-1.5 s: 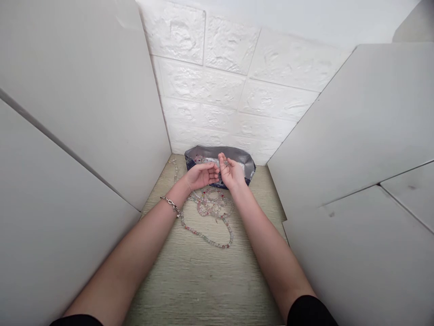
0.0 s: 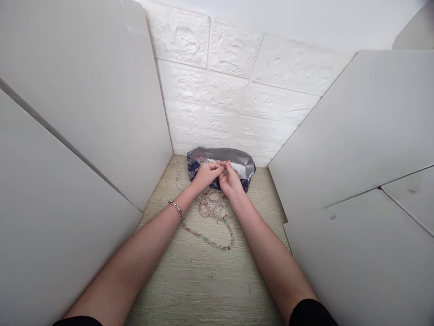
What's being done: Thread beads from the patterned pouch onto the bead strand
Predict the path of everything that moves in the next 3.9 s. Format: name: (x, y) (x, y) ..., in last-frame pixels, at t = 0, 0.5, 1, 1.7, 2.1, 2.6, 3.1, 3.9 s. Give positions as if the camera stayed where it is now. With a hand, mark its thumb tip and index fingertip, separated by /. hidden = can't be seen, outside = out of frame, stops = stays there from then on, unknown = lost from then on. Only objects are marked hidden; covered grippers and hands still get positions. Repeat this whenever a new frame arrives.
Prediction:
left hand: (224, 169)/(225, 173) (224, 169)/(226, 173) (224, 169)/(226, 172) (224, 168)/(224, 173) (223, 167)/(222, 173) (221, 162)/(219, 171) (221, 166)/(218, 170) (217, 165)/(217, 167)

